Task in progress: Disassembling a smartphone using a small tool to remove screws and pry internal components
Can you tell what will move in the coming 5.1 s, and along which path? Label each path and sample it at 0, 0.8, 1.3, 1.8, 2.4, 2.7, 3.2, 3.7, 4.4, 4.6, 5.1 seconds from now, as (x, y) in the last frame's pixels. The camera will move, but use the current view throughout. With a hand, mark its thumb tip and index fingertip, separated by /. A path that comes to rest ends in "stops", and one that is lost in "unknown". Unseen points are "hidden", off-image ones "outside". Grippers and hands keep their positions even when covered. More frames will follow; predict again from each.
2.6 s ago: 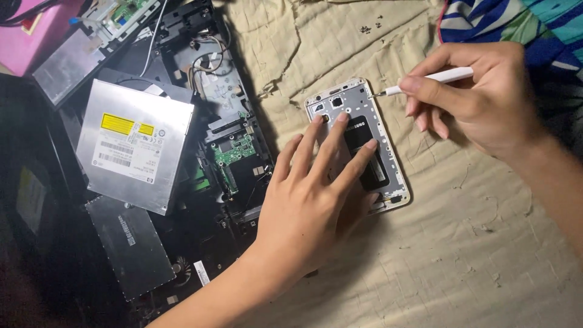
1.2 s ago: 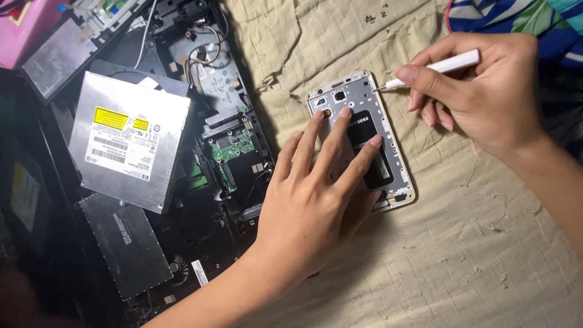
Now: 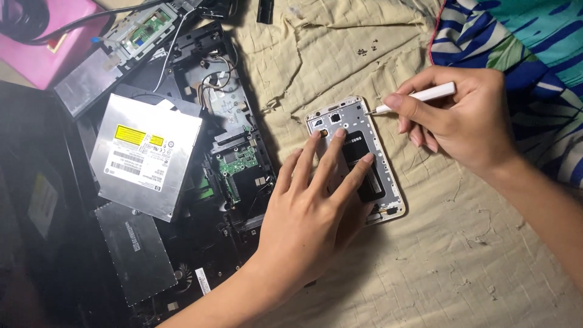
small white screwdriver: (415, 98) (410, 99) (419, 93) (403, 77) (388, 91) (386, 90) (387, 90) (386, 90) (381, 102) stops
right hand: (386, 97)/(394, 103) (384, 98)/(389, 104) (389, 82)/(404, 92) (359, 74)/(389, 86) (352, 78)/(376, 94) (351, 80)/(372, 95) (350, 80)/(375, 94) (350, 83)/(376, 95) (374, 103)/(372, 95) (369, 117)/(373, 97) (374, 111)/(355, 83)

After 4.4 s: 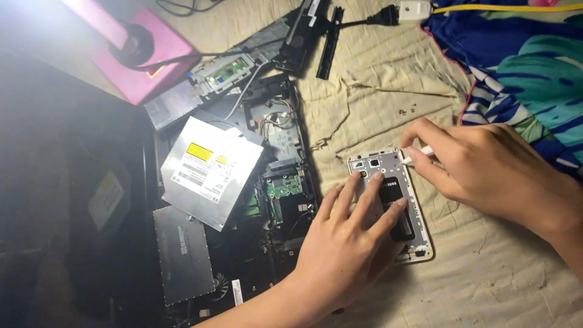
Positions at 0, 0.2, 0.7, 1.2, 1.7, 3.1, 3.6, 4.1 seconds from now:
right hand: (414, 154)/(413, 148) (408, 165)/(411, 148) (413, 161)/(398, 135) (403, 155)/(413, 146) (412, 153)/(418, 149) (415, 160)/(411, 151) (426, 156)/(417, 151) (411, 154)/(414, 160)

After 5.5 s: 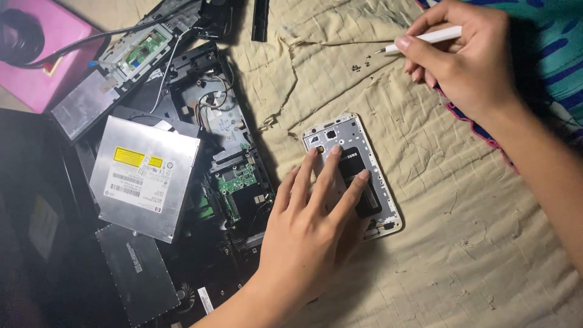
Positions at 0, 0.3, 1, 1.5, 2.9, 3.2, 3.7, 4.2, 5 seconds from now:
small white screwdriver: (424, 40) (418, 43) (414, 44) (422, 73) (404, 168) (396, 176) (416, 161) (417, 180) (421, 188)
left hand: (364, 221)/(365, 173) (367, 220)/(365, 171) (365, 220)/(364, 171) (352, 211)/(348, 171) (357, 205)/(346, 170) (336, 206)/(341, 201) (351, 196)/(349, 192) (359, 206)/(345, 185) (324, 199)/(319, 217)
right hand: (399, 38)/(409, 41) (392, 44)/(405, 44) (391, 44)/(407, 41) (397, 71)/(406, 73) (393, 168)/(385, 180) (377, 168)/(378, 183) (397, 157)/(393, 164) (382, 192)/(393, 183) (392, 195)/(398, 192)

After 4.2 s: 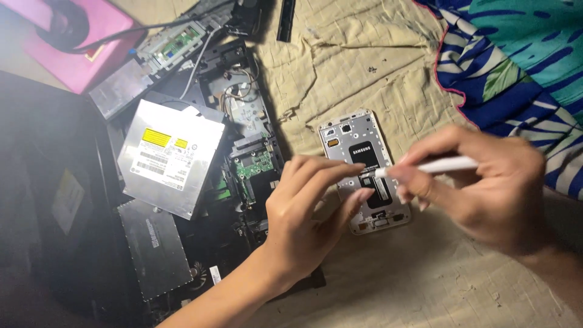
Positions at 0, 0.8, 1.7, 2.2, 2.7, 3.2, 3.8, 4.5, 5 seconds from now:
small white screwdriver: (426, 168) (430, 175) (429, 177) (425, 178) (410, 176) (417, 182) (416, 89) (385, 94) (387, 95)
left hand: (371, 190)/(359, 170) (339, 181)/(332, 200) (362, 195)/(355, 195) (359, 196)/(355, 193) (358, 198)/(354, 196) (358, 195)/(354, 192) (385, 213)/(372, 157) (392, 232)/(387, 163) (393, 232)/(389, 163)
right hand: (394, 178)/(404, 170) (402, 181)/(409, 180) (402, 181)/(406, 182) (400, 180)/(410, 183) (391, 173)/(392, 188) (390, 184)/(390, 189) (380, 102)/(393, 91) (377, 104)/(379, 103) (378, 104)/(380, 104)

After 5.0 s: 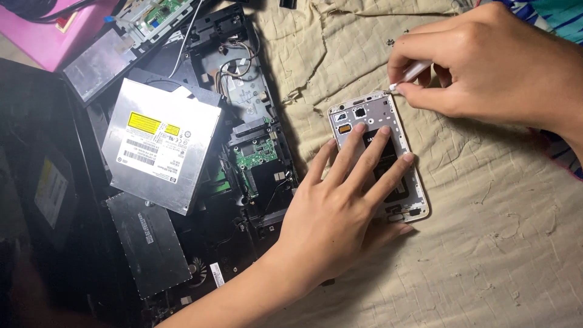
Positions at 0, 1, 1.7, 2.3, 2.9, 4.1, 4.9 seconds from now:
small white screwdriver: (413, 72) (409, 74) (409, 78) (414, 76) (406, 80) (411, 68) (403, 83)
right hand: (401, 82)/(404, 82) (389, 81)/(396, 70) (408, 83)/(400, 70) (401, 73)/(411, 72) (407, 83)/(386, 78) (409, 68)/(404, 66) (402, 89)/(399, 80)

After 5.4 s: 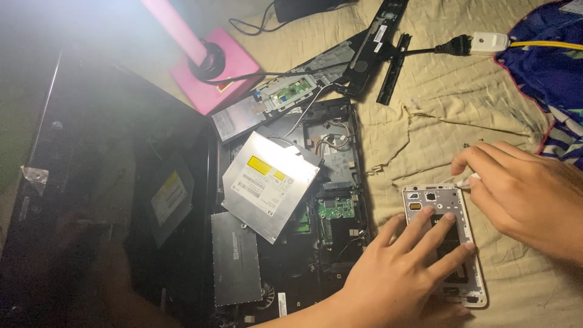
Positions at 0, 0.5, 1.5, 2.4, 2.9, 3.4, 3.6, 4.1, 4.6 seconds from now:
small white screwdriver: (470, 179) (475, 176) (479, 173) (547, 116) (526, 124) (520, 128) (520, 128) (534, 132) (497, 206)
left hand: (470, 315)/(473, 245) (470, 319)/(469, 248) (469, 311)/(472, 245) (469, 312)/(476, 245) (475, 300)/(475, 239) (471, 294)/(472, 239) (468, 293)/(471, 239) (473, 316)/(472, 248) (445, 252)/(441, 237)
right hand: (475, 179)/(462, 178) (461, 173)/(465, 166) (469, 176)/(467, 182) (530, 105)/(549, 113) (497, 119)/(530, 149) (492, 125)/(499, 113) (491, 125)/(496, 111) (504, 127)/(511, 114) (459, 214)/(457, 199)

